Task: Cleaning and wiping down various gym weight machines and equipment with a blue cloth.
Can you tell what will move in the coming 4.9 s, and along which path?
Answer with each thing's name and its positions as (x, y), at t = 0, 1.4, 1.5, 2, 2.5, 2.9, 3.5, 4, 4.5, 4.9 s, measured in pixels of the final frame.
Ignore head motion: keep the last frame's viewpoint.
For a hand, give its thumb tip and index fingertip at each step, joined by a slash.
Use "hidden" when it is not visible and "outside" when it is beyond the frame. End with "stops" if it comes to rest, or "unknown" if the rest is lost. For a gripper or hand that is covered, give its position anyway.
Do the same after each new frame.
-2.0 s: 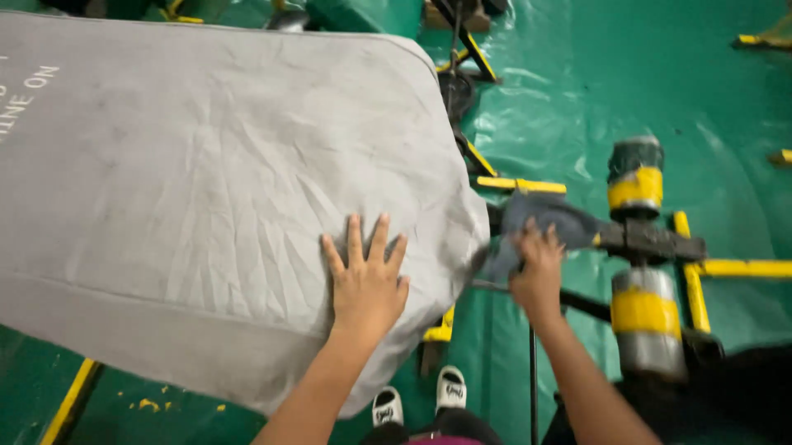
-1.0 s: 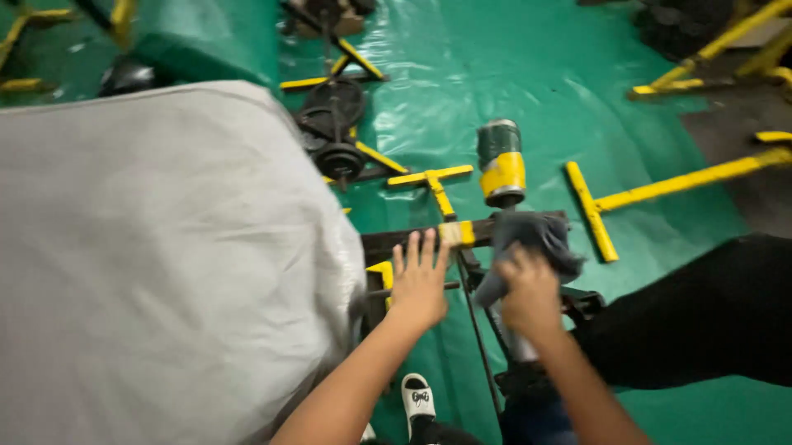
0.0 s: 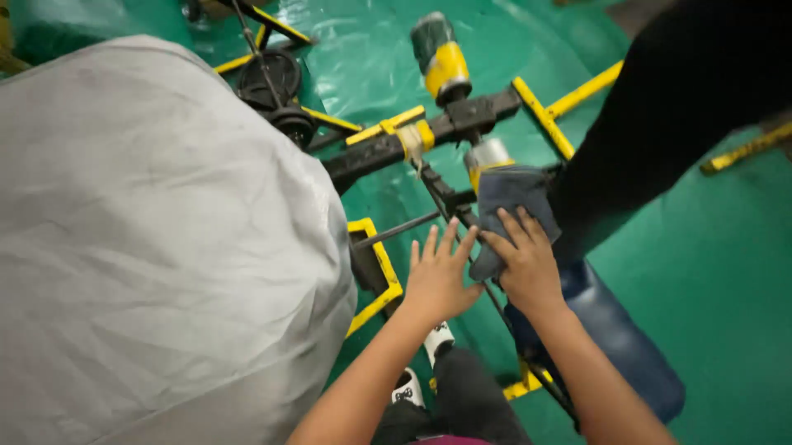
blue cloth: (514, 210) (669, 213) (714, 217) (691, 152) (697, 169) (669, 225) outside outside outside outside
left hand: (479, 295)/(471, 230) (622, 214)/(610, 184) (619, 212)/(594, 177) (570, 212)/(567, 176) (609, 214)/(610, 185) (616, 214)/(574, 190) outside outside outside outside
right hand: (512, 265)/(487, 236) (682, 240)/(655, 220) (720, 233)/(716, 197) (659, 205)/(645, 186) (663, 206)/(645, 191) (682, 255)/(651, 230) outside outside outside outside

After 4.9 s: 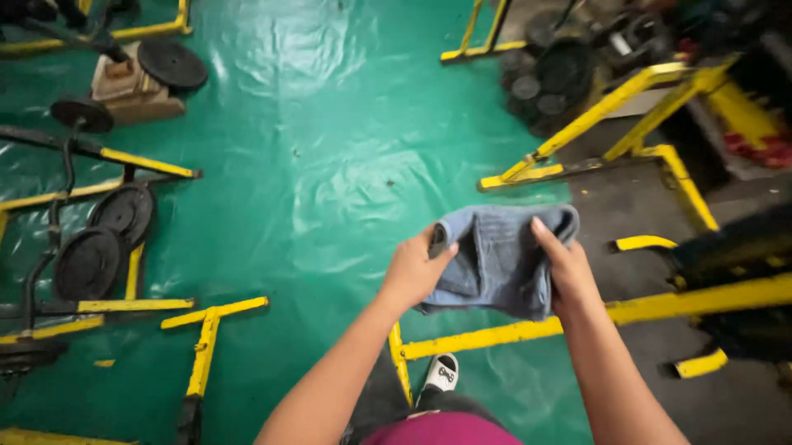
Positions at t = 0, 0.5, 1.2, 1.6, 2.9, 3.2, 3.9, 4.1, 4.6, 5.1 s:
blue cloth: (499, 260) (447, 65) outside outside outside outside outside outside outside outside
left hand: (455, 246)/(446, 226) (426, 29)/(425, 38) outside outside outside outside outside outside outside outside
right hand: (534, 231)/(523, 229) (473, 58)/(475, 66) outside outside outside outside outside outside outside outside

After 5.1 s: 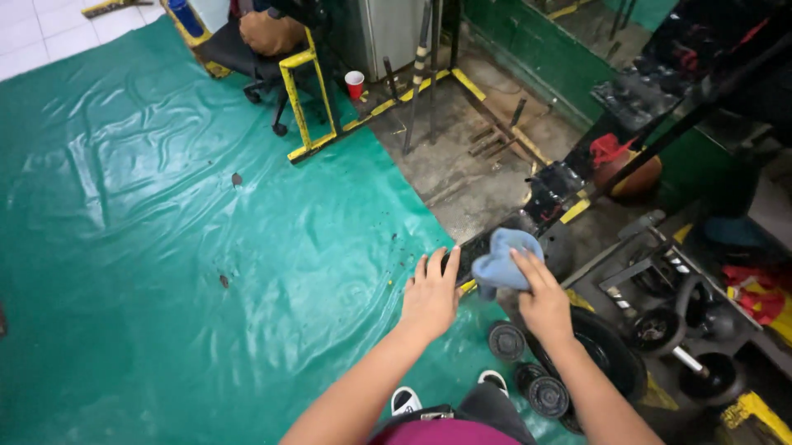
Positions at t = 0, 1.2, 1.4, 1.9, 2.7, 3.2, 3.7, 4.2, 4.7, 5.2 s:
blue cloth: (505, 261) (663, 164) (694, 69) (707, 74) (648, 130) (494, 257) (508, 252) (483, 285) (455, 298) (457, 296)
left hand: (459, 294)/(453, 247) (587, 169)/(631, 84) (555, 181)/(569, 121) (562, 177)/(590, 94) (557, 211)/(576, 137) (448, 315)/(433, 269) (459, 315)/(418, 271) (449, 293)/(440, 281) (448, 312)/(444, 301) (445, 313)/(442, 304)
right hand: (528, 293)/(515, 252) (694, 201)/(689, 152) (654, 135)/(671, 85) (677, 137)/(703, 75) (632, 179)/(639, 131) (507, 291)/(474, 261) (518, 290)/(494, 257) (486, 309)/(479, 285) (450, 313)/(450, 302) (444, 313)/(447, 305)

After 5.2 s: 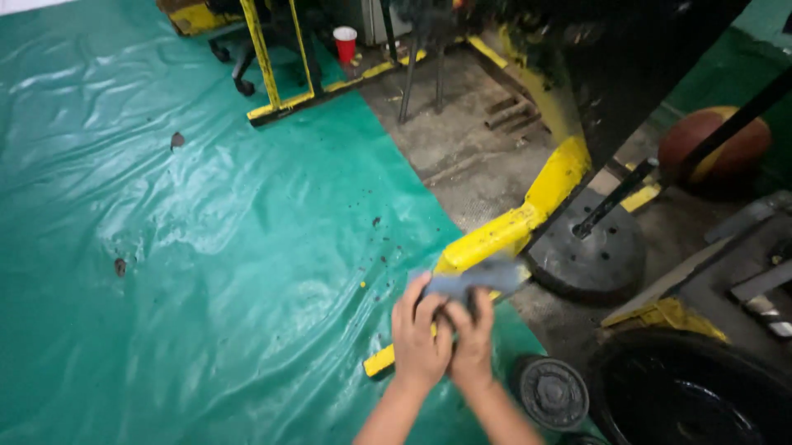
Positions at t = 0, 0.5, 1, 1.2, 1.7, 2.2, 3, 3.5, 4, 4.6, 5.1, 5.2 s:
blue cloth: (470, 282) (474, 247) (431, 331) (458, 337) (528, 241) (552, 245) (583, 250) (543, 266) (533, 293) (518, 277) outside outside
left hand: (445, 314)/(441, 293) (456, 287)/(451, 251) (420, 350)/(407, 323) (423, 319)/(396, 290) (509, 258)/(489, 207) (560, 245)/(546, 196) (541, 240)/(541, 222) (538, 261)/(544, 235) (537, 261)/(544, 226) (535, 258)/(527, 214) (347, 392)/(305, 312) outside/(345, 381)
right hand: (443, 317)/(451, 299) (455, 291)/(463, 263) (423, 342)/(427, 334) (466, 336)/(476, 320) (494, 271)/(501, 248) (519, 285)/(536, 267) (557, 261)/(572, 251) (541, 280)/(564, 257) (537, 301)/(553, 277) (521, 300)/(536, 274) (452, 436)/(423, 353) outside/(467, 434)

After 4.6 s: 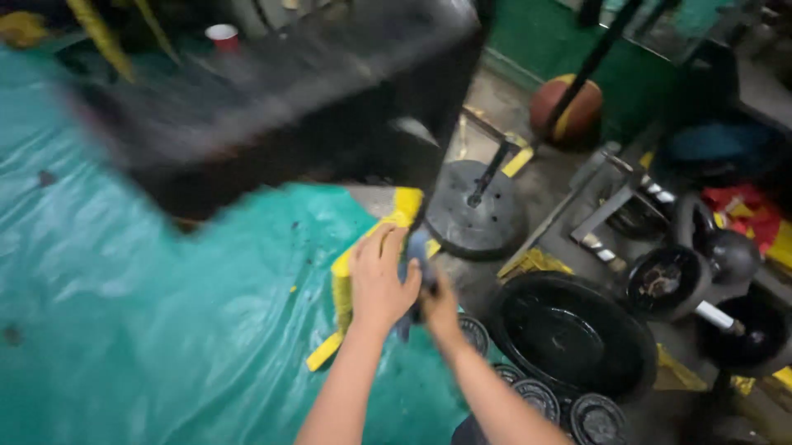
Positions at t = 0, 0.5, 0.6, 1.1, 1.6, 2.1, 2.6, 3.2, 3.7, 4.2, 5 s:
blue cloth: (417, 266) outside outside hidden hidden hidden hidden hidden hidden hidden hidden
left hand: (411, 259)/(399, 224) (230, 425)/(199, 365) outside/(230, 416) unknown
right hand: (421, 285)/(431, 260) (315, 432)/(302, 372) outside/(319, 429) unknown

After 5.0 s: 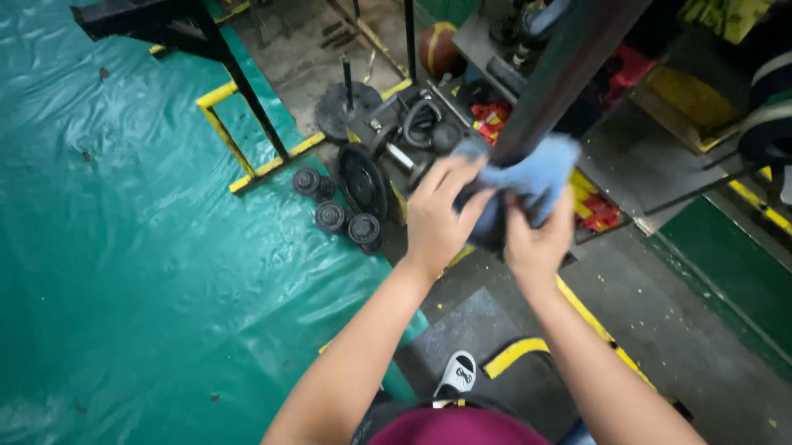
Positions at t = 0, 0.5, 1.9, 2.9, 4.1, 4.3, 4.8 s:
blue cloth: (517, 183) (521, 221) (510, 210) (527, 173) (490, 195) (484, 219) (471, 241)
left hand: (491, 193)/(484, 159) (515, 145)/(498, 92) (553, 90)/(525, 28) (499, 201)/(486, 146) (471, 215)/(452, 191) (458, 233)/(448, 221) (444, 246)/(439, 238)
right hand: (513, 195)/(536, 171) (540, 215)/(554, 199) (503, 214)/(528, 192) (490, 191)/(507, 164) (468, 221)/(476, 203) (471, 228)/(475, 219) (465, 247)/(474, 244)

